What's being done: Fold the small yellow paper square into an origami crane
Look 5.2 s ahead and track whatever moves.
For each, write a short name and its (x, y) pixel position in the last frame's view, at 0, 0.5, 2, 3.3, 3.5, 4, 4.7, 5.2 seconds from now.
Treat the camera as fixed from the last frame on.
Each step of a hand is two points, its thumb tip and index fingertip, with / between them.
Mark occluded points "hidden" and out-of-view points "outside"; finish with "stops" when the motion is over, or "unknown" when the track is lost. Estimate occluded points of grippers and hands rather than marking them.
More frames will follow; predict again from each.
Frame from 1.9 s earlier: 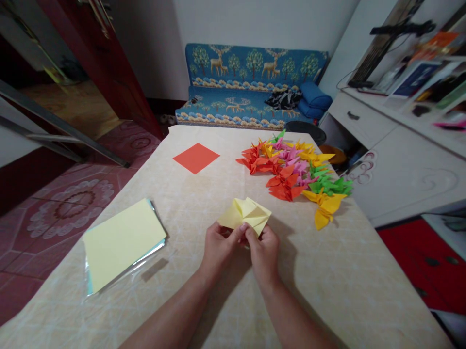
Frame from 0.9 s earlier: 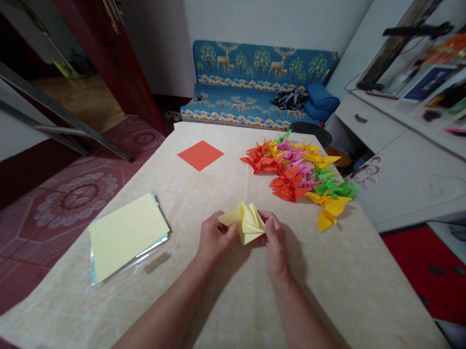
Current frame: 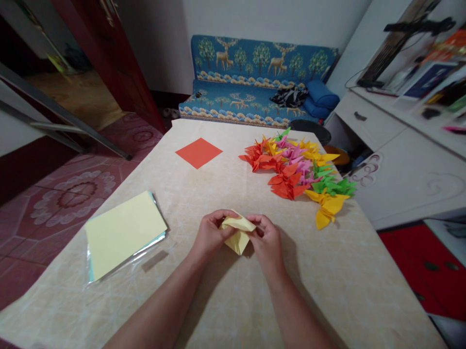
left hand: (241, 227)/(238, 218) (248, 240)/(247, 223) (238, 223)/(235, 217) (240, 225)/(243, 230) (240, 223)/(242, 229) (243, 228)/(244, 232) stops

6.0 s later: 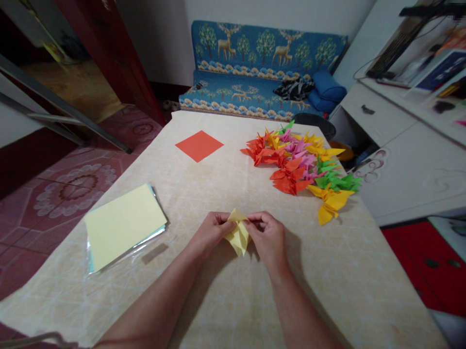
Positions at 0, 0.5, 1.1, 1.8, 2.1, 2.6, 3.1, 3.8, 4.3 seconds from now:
left hand: (241, 225)/(246, 228) (241, 226)/(246, 228) (246, 224)/(246, 227) (243, 222)/(239, 229) (243, 224)/(238, 231) (242, 224)/(237, 232) (243, 224)/(237, 233) (245, 228)/(240, 236) (248, 232)/(243, 239)

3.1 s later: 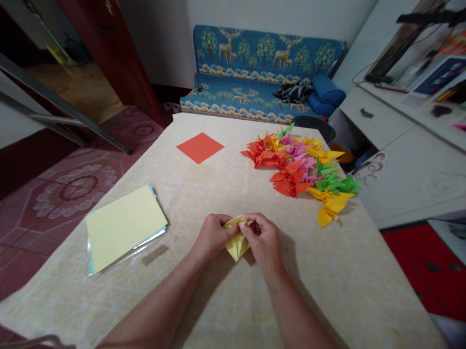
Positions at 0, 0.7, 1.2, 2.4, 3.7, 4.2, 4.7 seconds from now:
pale yellow folded paper: (237, 238) (241, 238) (240, 241) (243, 240) (229, 215) stops
left hand: (243, 226)/(237, 235) (245, 230)/(240, 238) (248, 234)/(243, 241) (247, 229)/(243, 235) (228, 207)/(225, 208) (230, 207)/(228, 207) (230, 207)/(232, 203)
right hand: (245, 224)/(242, 221) (249, 219)/(246, 218) (250, 219)/(248, 218) (279, 209)/(270, 223) (238, 227)/(239, 219) (242, 225)/(238, 220) (244, 225)/(239, 226)

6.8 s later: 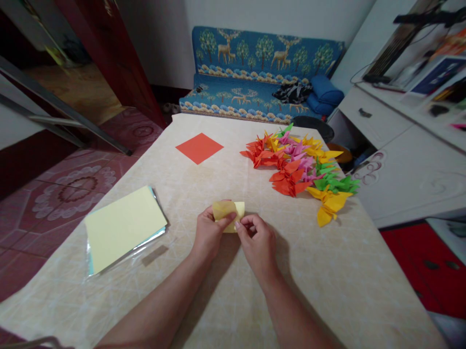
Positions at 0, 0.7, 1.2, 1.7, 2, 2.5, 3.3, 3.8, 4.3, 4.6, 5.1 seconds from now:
pale yellow folded paper: (229, 214) (229, 214) (229, 214) (232, 218) (236, 222) (237, 224) (238, 225) (236, 227) (238, 229) stops
left hand: (236, 214)/(231, 203) (236, 213)/(230, 201) (234, 212)/(230, 202) (236, 215)/(236, 211) (235, 220)/(240, 216) (237, 216)/(240, 215) (242, 216)/(244, 218) (242, 217)/(242, 218) (244, 220)/(244, 220) stops
right hand: (241, 224)/(241, 225) (239, 224)/(240, 234) (240, 226)/(236, 234) (243, 219)/(246, 215) (248, 218)/(248, 213) (247, 218)/(247, 215) (246, 218)/(247, 217) (244, 220)/(244, 217) stops

